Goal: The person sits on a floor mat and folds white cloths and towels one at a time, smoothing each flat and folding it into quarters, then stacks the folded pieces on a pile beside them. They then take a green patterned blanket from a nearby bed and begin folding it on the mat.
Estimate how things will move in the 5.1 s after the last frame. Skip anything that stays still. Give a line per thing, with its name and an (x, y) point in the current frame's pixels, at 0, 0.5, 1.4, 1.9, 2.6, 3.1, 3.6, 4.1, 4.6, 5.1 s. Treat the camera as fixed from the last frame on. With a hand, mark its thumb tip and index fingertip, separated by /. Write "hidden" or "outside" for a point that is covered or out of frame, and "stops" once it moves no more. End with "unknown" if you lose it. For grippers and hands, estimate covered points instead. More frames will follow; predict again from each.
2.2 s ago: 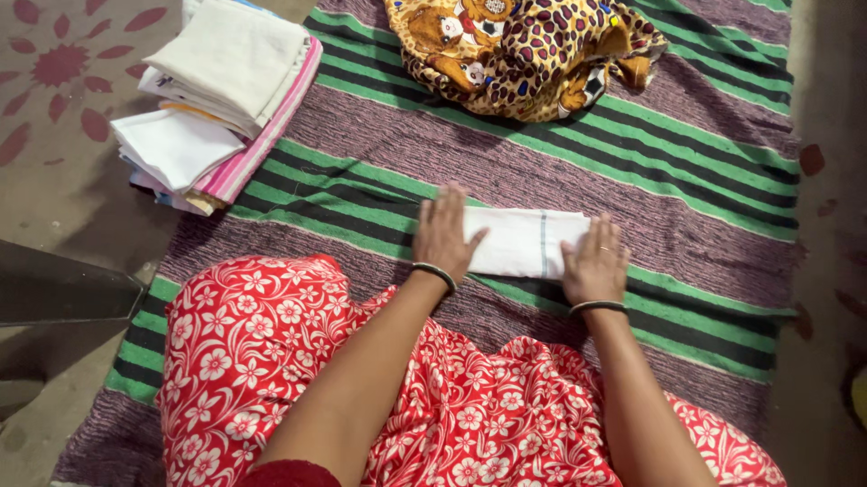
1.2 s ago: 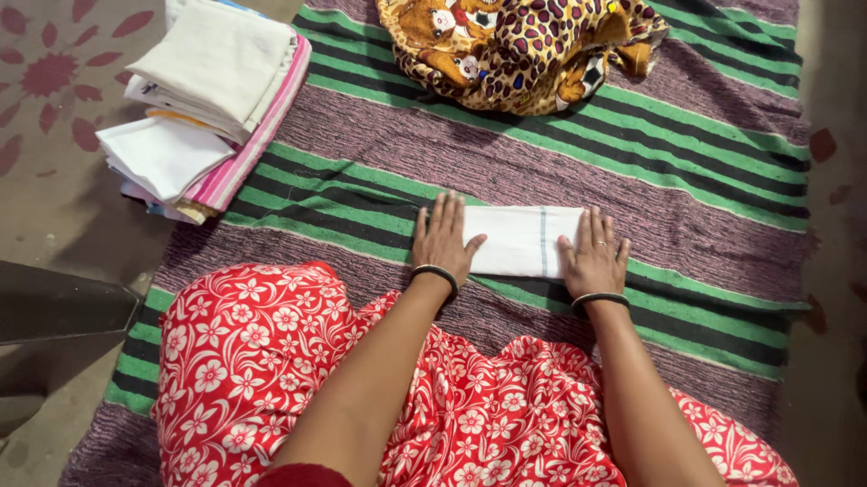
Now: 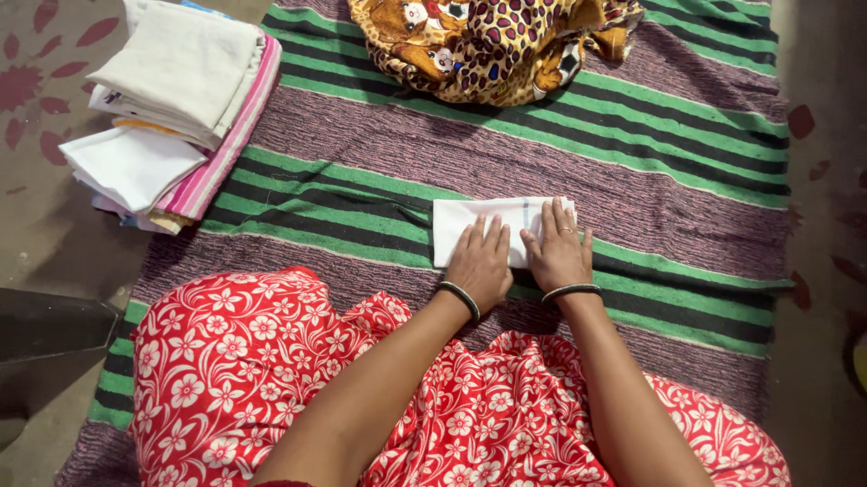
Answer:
white handkerchief with blue stripe: (504, 231) (508, 230) (509, 192) (472, 235) (501, 236) (497, 239) (504, 227) (508, 229) (433, 174) (163, 161)
left hand: (506, 270)/(503, 224) (498, 242)/(496, 213) (497, 218)/(497, 197) (438, 225)/(462, 222) (458, 212)/(443, 222) (470, 213)/(470, 213) (477, 207)/(473, 207) (465, 205)/(463, 198) (389, 146)/(449, 146) (100, 144)/(159, 97)
right hand: (523, 232)/(549, 201) (515, 237)/(534, 209) (516, 217)/(525, 182) (517, 241)/(510, 214) (528, 224)/(518, 220) (517, 232)/(512, 225) (523, 228)/(518, 221) (517, 234)/(506, 217) (428, 223)/(430, 191) (133, 169)/(135, 119)

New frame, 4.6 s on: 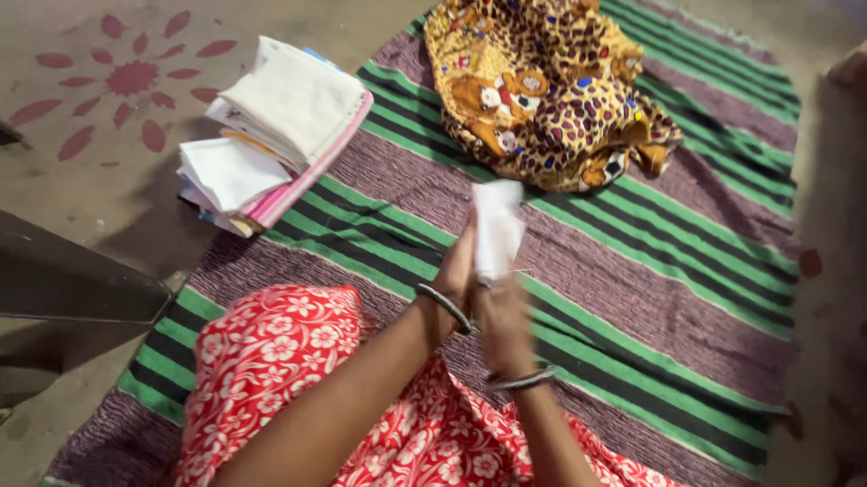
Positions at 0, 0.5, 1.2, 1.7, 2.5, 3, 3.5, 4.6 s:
white handkerchief with blue stripe: (497, 230) (327, 170) (234, 167) (246, 149) (234, 158) (239, 153) stops
left hand: (468, 198)/(513, 208) (247, 141)/(304, 116) (119, 150)/(170, 133) (171, 164)/(181, 162) (160, 166)/(187, 160) (146, 158)/(168, 155) (239, 111)/(234, 102) (444, 153)/(463, 161)
right hand: (487, 271)/(490, 243) (281, 171)/(286, 130) (213, 166)/(223, 170) (250, 138)/(254, 123) (230, 157)/(253, 144) (243, 151)/(260, 136) (255, 169)/(247, 145) (551, 140)/(545, 140)

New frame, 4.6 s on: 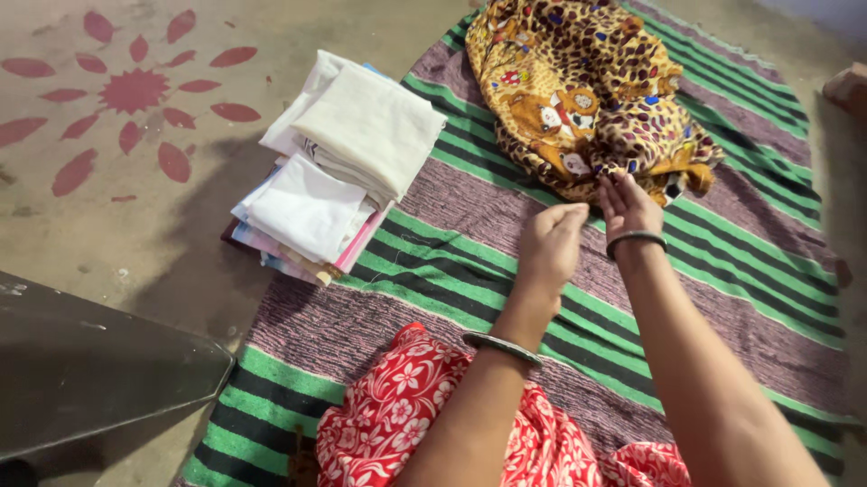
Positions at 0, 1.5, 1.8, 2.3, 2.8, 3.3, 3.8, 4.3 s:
leopard and teddy print cloth: (585, 101) (609, 183) (618, 175) (613, 197) (730, 186) (653, 202) (605, 154) (588, 102)
left hand: (579, 209)/(587, 212) (596, 299)/(586, 269) (640, 358)/(657, 331) (618, 279)/(596, 277) (612, 268)/(599, 276) (619, 293)/(598, 288) (623, 269)/(602, 270) (607, 231)/(595, 234)
right hand: (630, 176)/(621, 174) (692, 387)/(663, 346) (697, 343)/(672, 327) (645, 364)/(653, 317) (838, 359)/(850, 320) (713, 368)/(793, 319) (709, 219)/(710, 216) (626, 140)/(686, 122)

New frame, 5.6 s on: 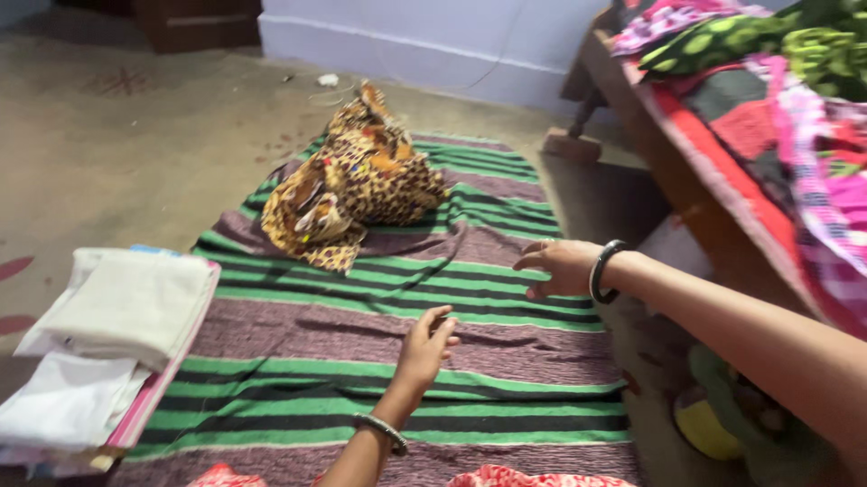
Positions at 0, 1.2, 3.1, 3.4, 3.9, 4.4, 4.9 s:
green patterned blanket: (772, 47) (772, 47) (733, 167) (435, 338) (437, 377) (458, 374) (460, 362)
pink floral blanket with checked border: (820, 176) outside (751, 118) stops
left hand: (451, 321)/(451, 309) (803, 155)/(797, 147) (495, 195)/(467, 185) (392, 289)/(393, 303) (352, 289)/(364, 269) (272, 317)/(284, 312) (489, 412)/(471, 402)
right hand: (527, 296)/(515, 266) (805, 155)/(813, 157) (612, 214)/(609, 190) (456, 375)/(430, 333) (449, 353)/(440, 309) (530, 327)/(511, 277) (482, 422)/(479, 361)

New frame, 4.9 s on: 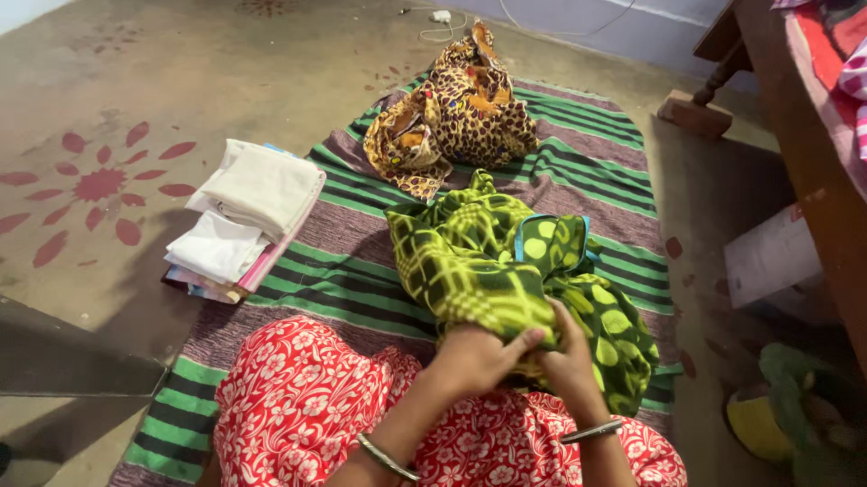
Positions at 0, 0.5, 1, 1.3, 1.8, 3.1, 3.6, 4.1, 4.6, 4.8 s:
green patterned blanket: (518, 284) (524, 278) (520, 296) (517, 290) (524, 294) (529, 305) (496, 267) (539, 278) (507, 294) (510, 293)
left hand: (535, 328)/(519, 325) (513, 323)/(513, 265) (430, 322)/(456, 303) (442, 303)/(436, 284) (506, 304)/(521, 287) (499, 299)/(496, 243) (380, 174)/(388, 126) (451, 235)/(454, 211) (452, 307)/(447, 269) (463, 294)/(465, 287)
right hand: (526, 347)/(533, 298) (531, 344)/(526, 319) (584, 358)/(569, 345) (590, 354)/(581, 346) (517, 320)/(519, 265) (527, 287)/(516, 277) (590, 310)/(586, 283) (634, 159)/(638, 111) (568, 358)/(597, 329) (554, 303)/(563, 303)

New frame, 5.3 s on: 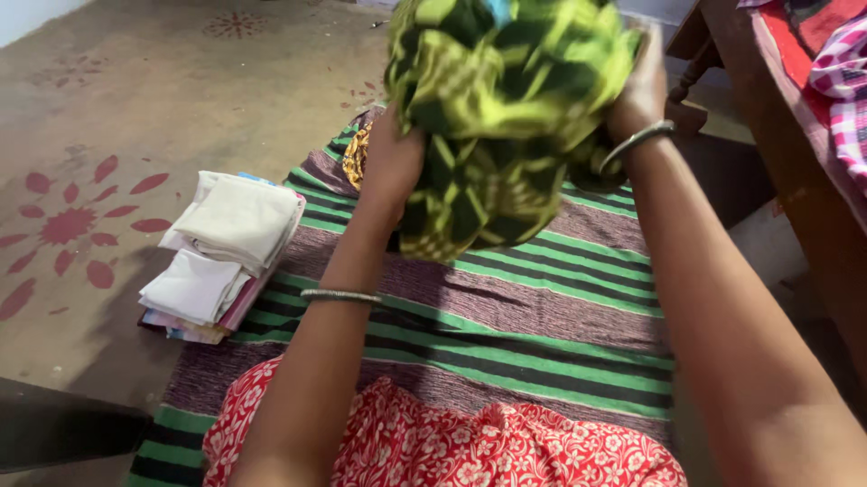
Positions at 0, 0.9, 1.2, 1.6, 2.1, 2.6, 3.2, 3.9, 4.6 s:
green patterned blanket: (501, 115) (518, 288) (590, 319) (605, 299) (543, 307) (506, 278) (580, 259) (505, 300) (471, 308)
left hand: (419, 127)/(419, 97) (442, 270)/(462, 256) (629, 333)/(649, 311) (775, 380)/(774, 358) (551, 336)/(553, 318) (529, 288)/(529, 258) (388, 163)/(384, 138) (489, 242)/(508, 228) (572, 253)/(573, 225)
right hand: (622, 54)/(623, 34) (777, 344)/(741, 309) (839, 375)/(798, 349) (814, 463)/(756, 433) (722, 376)/(715, 349) (608, 290)/(594, 257) (837, 196)/(838, 178) (622, 276)/(612, 242) (585, 279)/(577, 262)

